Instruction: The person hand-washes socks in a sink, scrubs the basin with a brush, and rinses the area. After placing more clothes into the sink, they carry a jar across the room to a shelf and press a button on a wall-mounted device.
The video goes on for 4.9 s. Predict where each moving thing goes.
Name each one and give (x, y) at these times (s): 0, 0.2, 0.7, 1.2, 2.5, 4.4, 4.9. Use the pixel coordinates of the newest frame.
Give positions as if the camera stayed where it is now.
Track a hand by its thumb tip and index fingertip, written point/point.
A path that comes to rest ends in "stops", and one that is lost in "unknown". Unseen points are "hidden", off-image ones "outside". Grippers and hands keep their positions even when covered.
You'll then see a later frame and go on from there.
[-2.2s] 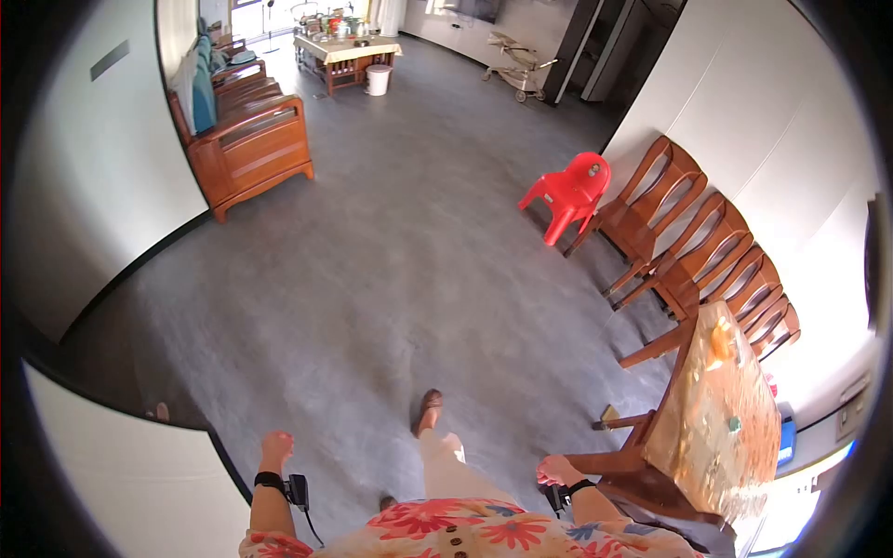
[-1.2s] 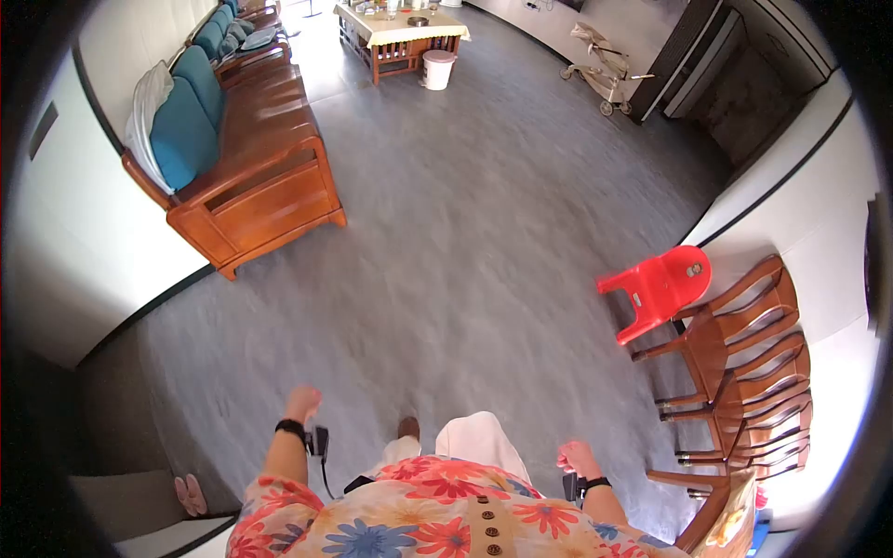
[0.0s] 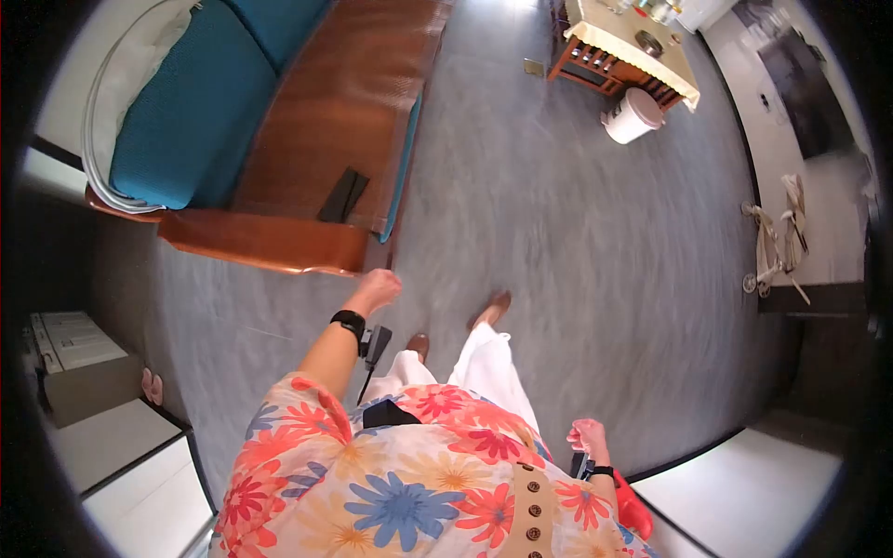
flat black phone: (342, 197) (342, 197) (342, 197) (342, 197) (306, 168) hidden hidden
left hand: (397, 284)/(399, 290) (419, 228)/(418, 233) (358, 178)/(375, 189) (353, 184)/(343, 191) (317, 158)/(312, 185) (494, 84)/(488, 86) (570, 58)/(571, 61)
right hand: (576, 424)/(574, 425) (619, 352)/(618, 356) (627, 165)/(628, 168) (572, 122)/(573, 127) (548, 116)/(550, 122) (672, 176)/(670, 179) (681, 206)/(677, 209)

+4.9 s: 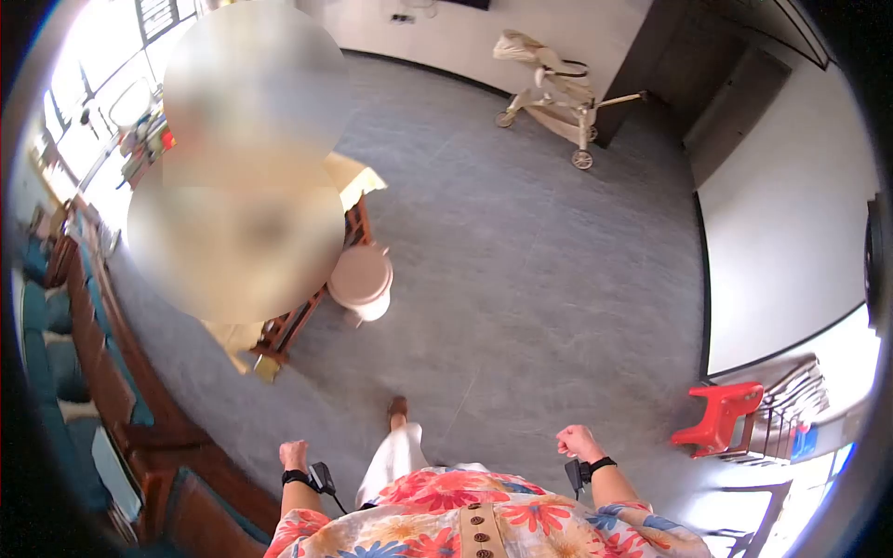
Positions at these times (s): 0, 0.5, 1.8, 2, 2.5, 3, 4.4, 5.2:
left hand: (297, 457)/(300, 454) (336, 347)/(334, 347) (393, 236)/(387, 240) (398, 218)/(394, 224) (409, 181)/(408, 185) (364, 148)/(362, 153) (264, 67)/(262, 71) (230, 75)/(230, 75)
right hand: (558, 436)/(557, 440) (565, 416)/(562, 421) (577, 216)/(577, 223) (578, 229)/(578, 233) (555, 136)/(556, 139) (483, 94)/(484, 97) (350, 39)/(350, 40) (272, 34)/(273, 35)

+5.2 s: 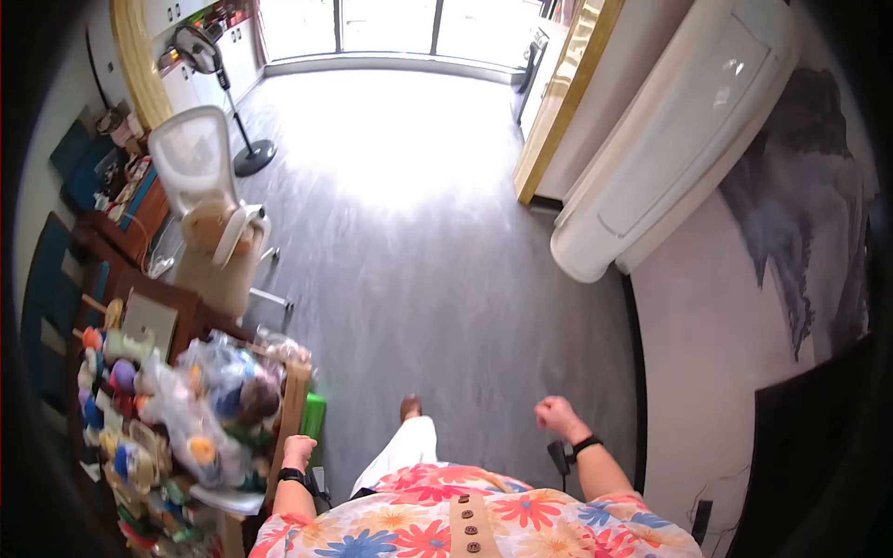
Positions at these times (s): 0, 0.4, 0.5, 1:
left hand: (313, 444)/(313, 444) (370, 254)/(365, 252) (376, 235)/(371, 234) (356, 185)/(354, 186)
right hand: (540, 410)/(538, 415) (568, 365)/(568, 369) (568, 333)/(568, 336) (518, 146)/(517, 151)

